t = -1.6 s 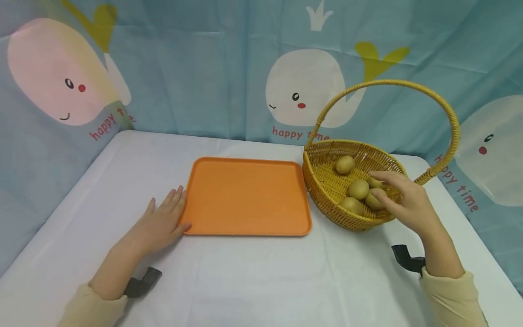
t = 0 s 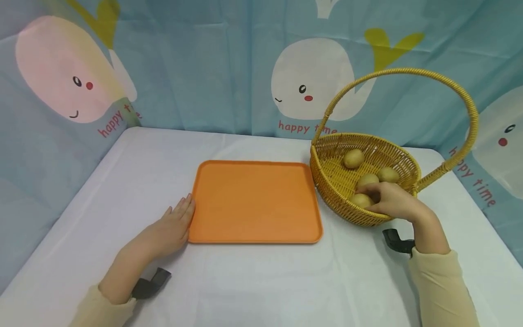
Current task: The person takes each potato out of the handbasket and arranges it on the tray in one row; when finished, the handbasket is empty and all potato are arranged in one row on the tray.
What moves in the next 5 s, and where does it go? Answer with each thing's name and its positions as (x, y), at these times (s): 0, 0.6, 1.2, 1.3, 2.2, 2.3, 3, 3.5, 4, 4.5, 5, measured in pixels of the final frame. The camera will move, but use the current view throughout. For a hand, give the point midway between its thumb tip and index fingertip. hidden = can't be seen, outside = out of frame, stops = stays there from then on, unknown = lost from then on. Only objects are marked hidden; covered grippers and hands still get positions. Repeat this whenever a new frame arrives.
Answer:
yellow-brown potato: (361, 202) (371, 198) (350, 179) (339, 178) (257, 180) (251, 179) (222, 177) (219, 176) (216, 172) stops
right hand: (357, 204) (365, 196) (343, 178) (332, 177) (249, 181) (243, 181) (214, 174) (217, 171) (213, 171) stops

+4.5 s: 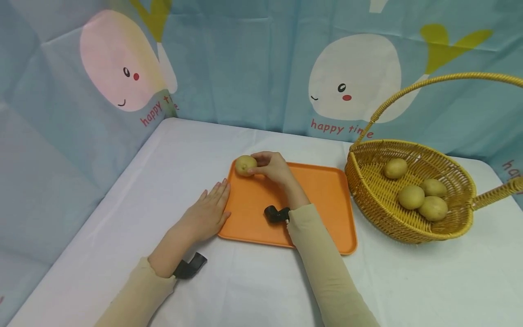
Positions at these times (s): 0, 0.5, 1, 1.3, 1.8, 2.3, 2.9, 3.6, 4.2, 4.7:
right hand: (243, 163) (243, 164) (244, 164) (245, 164) (252, 161) (283, 165) (330, 176) (406, 180) (417, 183) (402, 194)

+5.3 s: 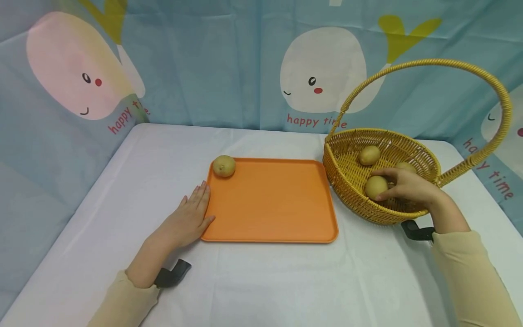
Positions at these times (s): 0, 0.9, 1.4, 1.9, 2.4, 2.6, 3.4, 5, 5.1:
yellow-brown potato: (376, 188) (377, 183) (371, 174) (356, 168) (318, 170) (299, 171) (252, 164) (244, 167) (244, 167)
right hand: (369, 186) (370, 181) (365, 172) (351, 167) (311, 169) (292, 171) (243, 162) stops

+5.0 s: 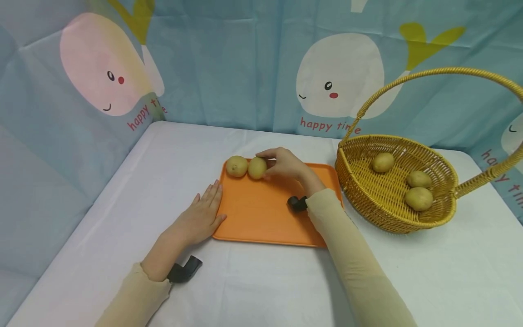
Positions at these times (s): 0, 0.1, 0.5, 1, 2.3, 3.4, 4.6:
yellow-brown potato: (418, 199) (418, 199) (418, 199) (418, 199) (418, 199) (418, 199) (411, 208)
right hand: (254, 166) (253, 166) (253, 166) (255, 165) (310, 161) (417, 181) (402, 207)

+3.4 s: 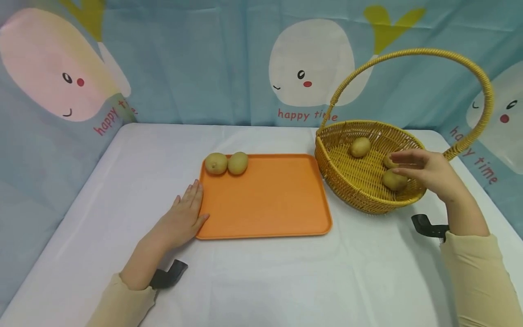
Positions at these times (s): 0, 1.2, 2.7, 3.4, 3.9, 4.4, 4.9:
yellow-brown potato: (395, 180) (388, 188) (370, 176) (366, 161) (347, 155) (320, 151) (283, 149)
right hand: (391, 163) (379, 189) (365, 175) (361, 162) (342, 157) (314, 151) (277, 149)

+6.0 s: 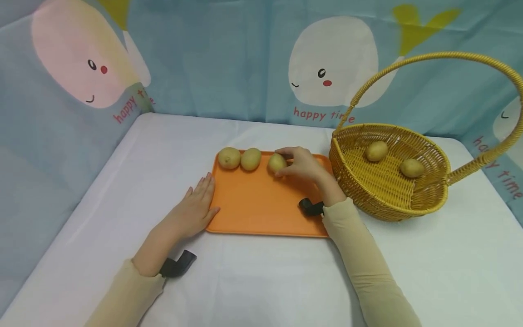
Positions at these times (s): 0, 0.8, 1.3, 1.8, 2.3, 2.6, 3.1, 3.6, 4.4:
right hand: (269, 163) (274, 163) (272, 162) (271, 161) (271, 160) (270, 160) (283, 148) (318, 134) (377, 123)

